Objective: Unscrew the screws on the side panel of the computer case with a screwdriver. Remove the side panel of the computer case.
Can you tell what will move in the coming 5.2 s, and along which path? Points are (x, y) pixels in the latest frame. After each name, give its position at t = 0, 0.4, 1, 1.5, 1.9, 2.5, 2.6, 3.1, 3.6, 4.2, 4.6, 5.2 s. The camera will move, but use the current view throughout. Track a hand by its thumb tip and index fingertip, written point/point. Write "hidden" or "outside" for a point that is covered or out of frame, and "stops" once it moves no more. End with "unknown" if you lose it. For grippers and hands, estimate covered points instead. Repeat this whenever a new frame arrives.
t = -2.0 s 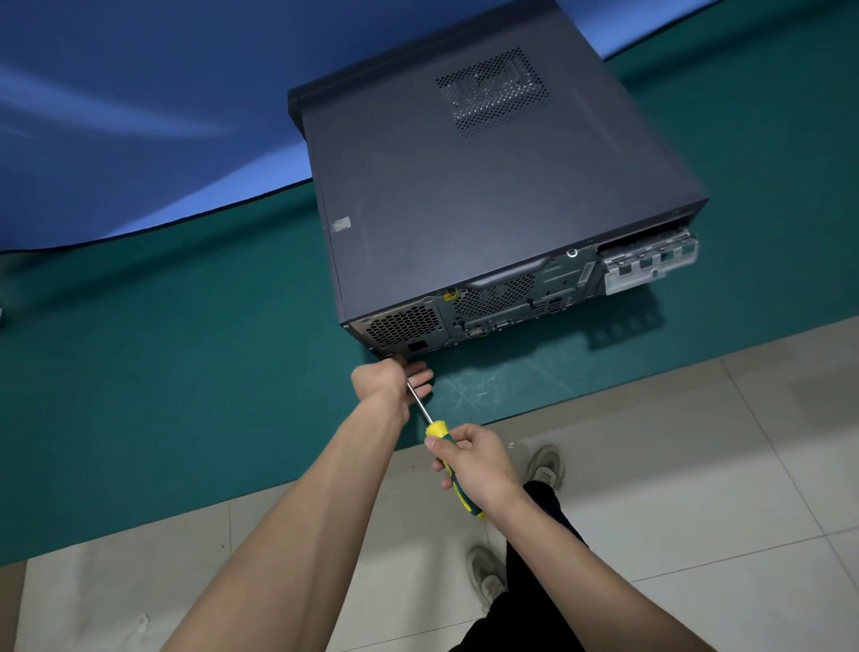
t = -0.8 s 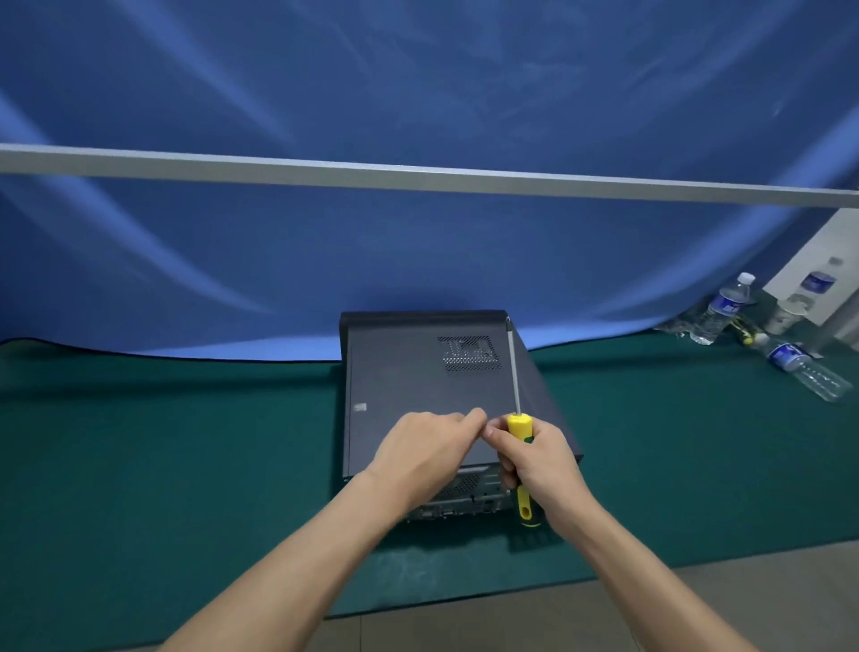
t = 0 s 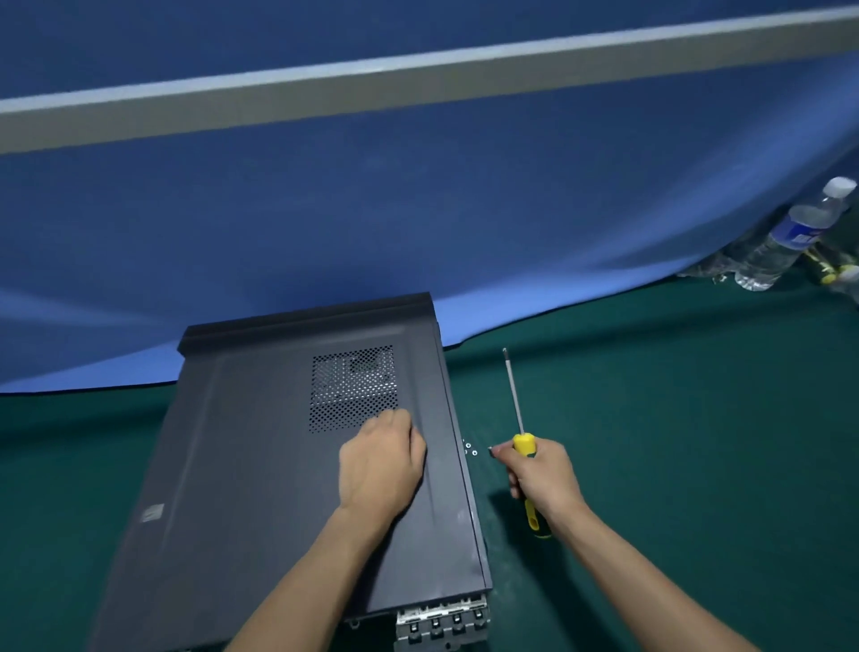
yellow and green screwdriver: (525, 444) (499, 439) (496, 473) (494, 461) hidden hidden hidden hidden hidden hidden hidden (491, 471)
dark gray vented side panel: (306, 464) (306, 464) (306, 464) (306, 464) (306, 464) (295, 460) (296, 458) (300, 463) (287, 466) (312, 468) (410, 429) (598, 468)
small silver screw: (491, 450) (477, 441) stops
left hand: (408, 421)/(401, 439) (409, 427)/(401, 442) (409, 434)/(400, 444) (394, 427)/(388, 461) (269, 558)/(290, 608) (258, 586)/(270, 642) (258, 582)/(267, 647) (260, 612)/outside (118, 615)/(155, 609) outside/(166, 613) outside/(255, 630) (558, 489)/(583, 482)
right hand: (495, 449)/(497, 462) (482, 440)/(490, 448) (483, 453)/(504, 472) (484, 469)/(498, 500) (332, 605)/outside (266, 601)/(265, 629) (268, 598)/(267, 632) (269, 630)/(296, 631) (245, 618)/(262, 631) (331, 600)/outside (363, 499)/(371, 458) (553, 344)/(558, 372)

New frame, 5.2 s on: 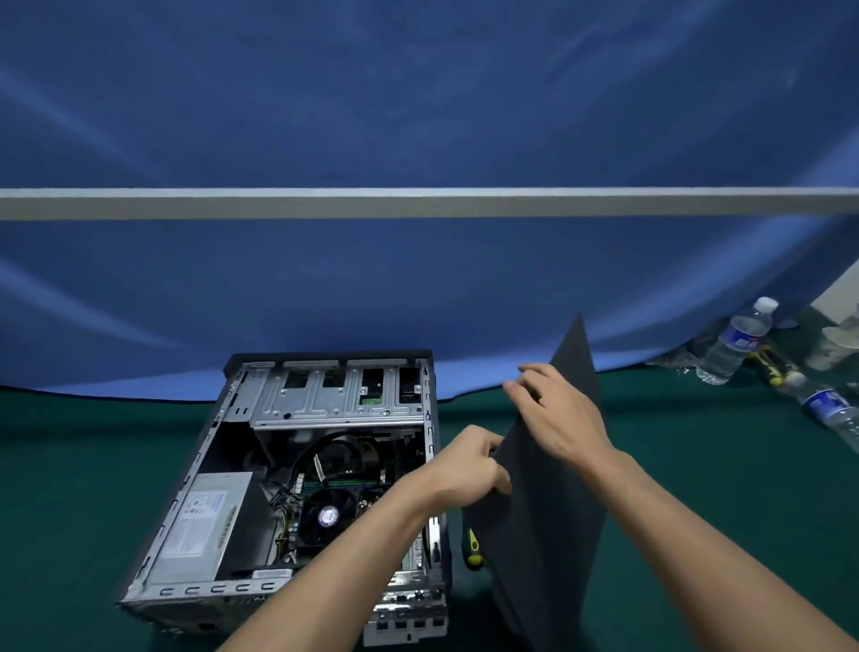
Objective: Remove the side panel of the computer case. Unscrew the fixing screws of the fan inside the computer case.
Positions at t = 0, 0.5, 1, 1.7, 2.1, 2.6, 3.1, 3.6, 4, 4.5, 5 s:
yellow and green screwdriver: (471, 531) (471, 531) (471, 531) (460, 510) (483, 494) (440, 435) (396, 467) (390, 466) (392, 467) (376, 461) (378, 462)
dark gray vented side panel: (548, 497) (565, 491) (596, 528) (590, 517) stops
left hand: (503, 486)/(521, 481) (469, 422)/(481, 444) (446, 450)/(447, 463) (447, 460)/(447, 462) (449, 449)/(451, 461) (442, 446)/(433, 433) (342, 463)/(344, 464) (352, 466)/(350, 481) (349, 464)/(344, 473) (345, 467)/(346, 481) (345, 470)/(344, 483)
right hand: (511, 384)/(514, 406) (501, 415)/(518, 431) (487, 508)/(503, 514) (454, 497)/(469, 496) (480, 490)/(487, 500) (460, 437)/(474, 429) (393, 440)/(402, 435) (381, 430)/(392, 432) (382, 430)/(393, 432) (368, 409)/(380, 419) (361, 413)/(375, 417)

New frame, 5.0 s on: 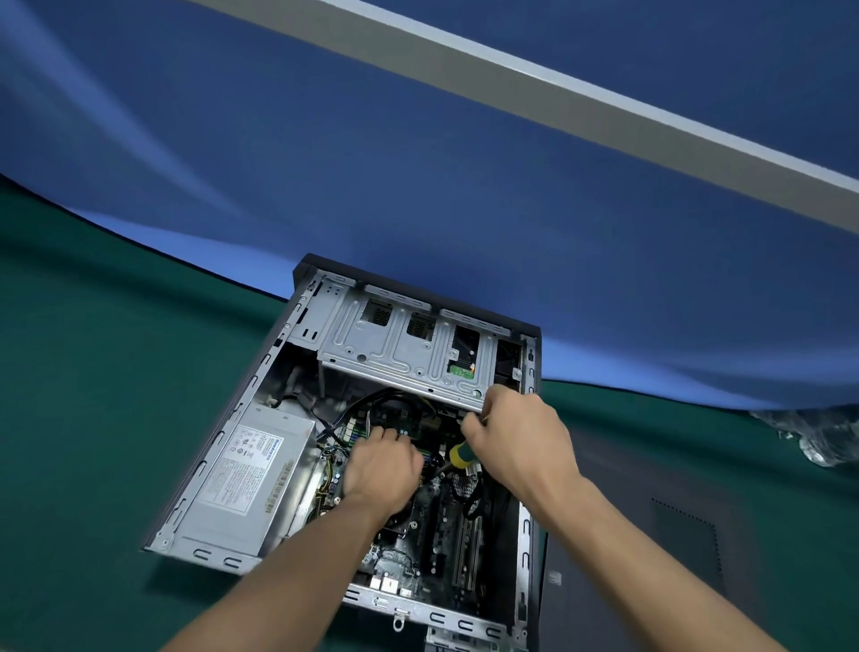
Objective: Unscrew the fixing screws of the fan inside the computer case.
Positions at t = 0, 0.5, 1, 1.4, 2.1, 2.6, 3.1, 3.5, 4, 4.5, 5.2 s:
right hand: (473, 407)/(487, 416) (464, 406)/(489, 423) (463, 423)/(488, 418) (463, 415)/(476, 417) (461, 409)/(479, 404) (471, 400)/(504, 398) (440, 424)/(469, 416) (460, 415)/(478, 414) (479, 402)/(499, 428) (475, 412)/(509, 425) (468, 412)/(479, 424)

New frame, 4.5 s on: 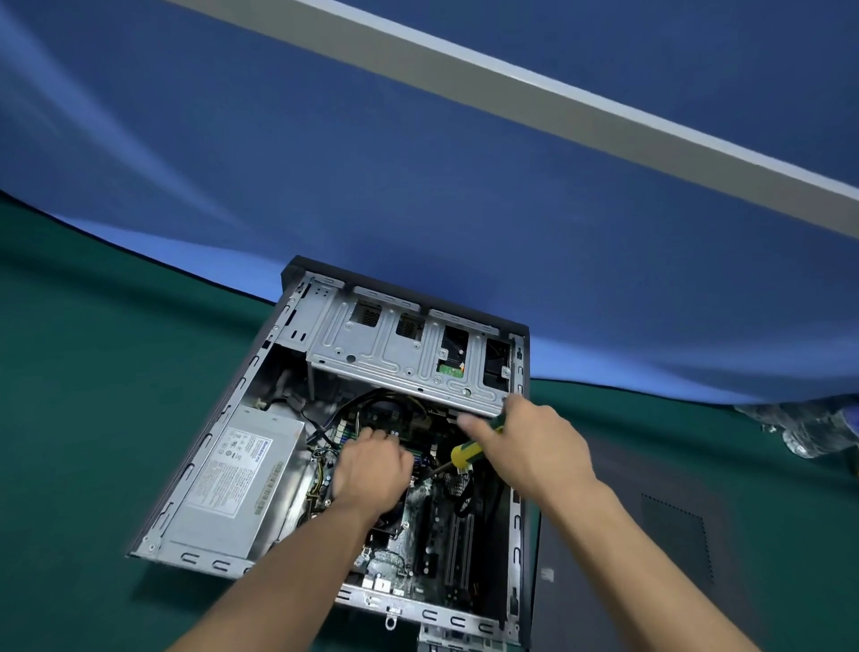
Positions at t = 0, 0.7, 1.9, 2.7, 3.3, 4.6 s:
yellow and green screwdriver: (462, 457) (446, 454) (443, 458) (439, 454) (442, 452) (448, 460)
right hand: (464, 409)/(499, 421) (457, 409)/(468, 420) (434, 410)/(459, 446) (433, 433)/(454, 415) (430, 420)/(464, 406) (446, 411)/(477, 418)

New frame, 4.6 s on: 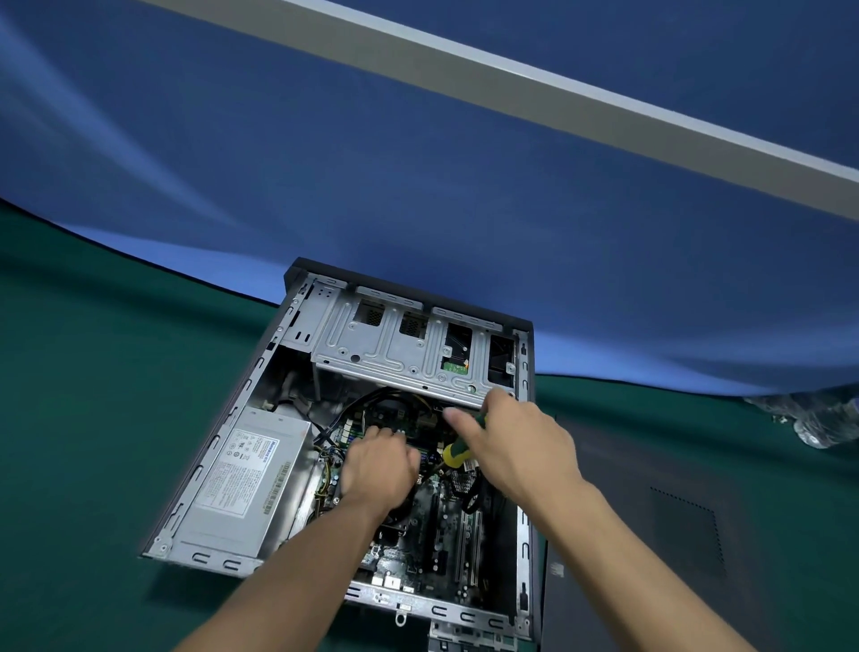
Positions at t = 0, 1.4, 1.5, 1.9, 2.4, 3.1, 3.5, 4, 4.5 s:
yellow and green screwdriver: (454, 456) (454, 488) (452, 488) (441, 488) (447, 497) (439, 498) (446, 500) (449, 492) (449, 493)
right hand: (451, 407)/(481, 414) (467, 433)/(487, 450) (459, 430)/(485, 448) (439, 450)/(459, 436) (442, 443)/(472, 439) (431, 454)/(447, 451) (440, 442)/(467, 458) (454, 454)/(469, 442) (454, 428)/(479, 446)

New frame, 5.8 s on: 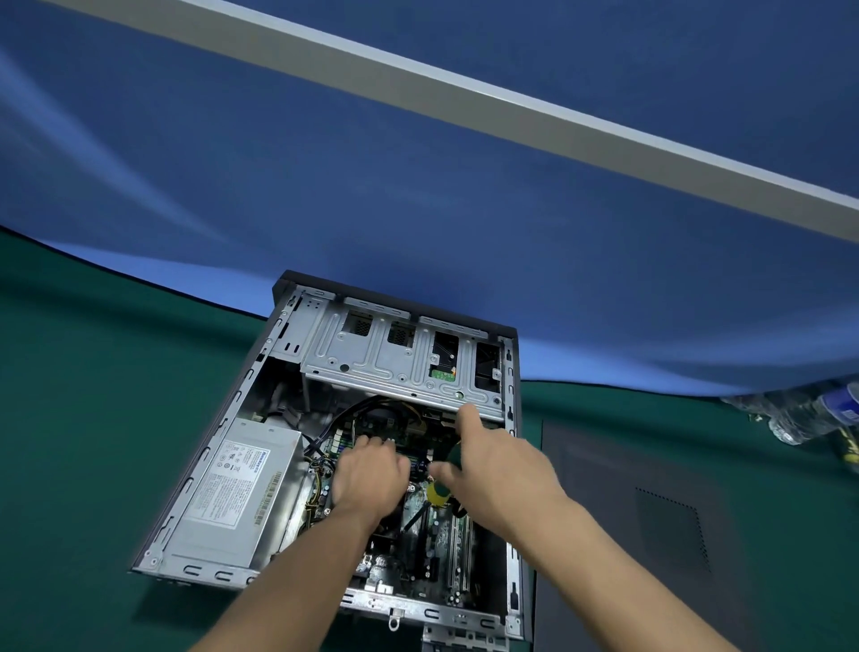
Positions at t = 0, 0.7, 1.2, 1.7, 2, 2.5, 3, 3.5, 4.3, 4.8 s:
yellow and green screwdriver: (438, 493) (446, 491) (432, 494) (430, 491) (428, 495) (440, 474) (418, 396) (380, 421) (365, 430) (365, 429)
left hand: (396, 447)/(388, 454) (396, 447)/(389, 457) (396, 448)/(388, 457) (398, 449)/(389, 460) (396, 449)/(389, 456) (400, 445)/(392, 460) (415, 448)/(405, 469) (416, 454)/(396, 460) (401, 459)/(398, 459) (403, 457)/(398, 458)
right hand: (430, 450)/(455, 432) (451, 446)/(467, 434) (429, 440)/(455, 440) (431, 450)/(446, 439) (421, 462)/(429, 446) (438, 434)/(448, 421) (439, 369)/(456, 362) (390, 397)/(402, 388) (369, 397)/(384, 391) (368, 399)/(384, 393)

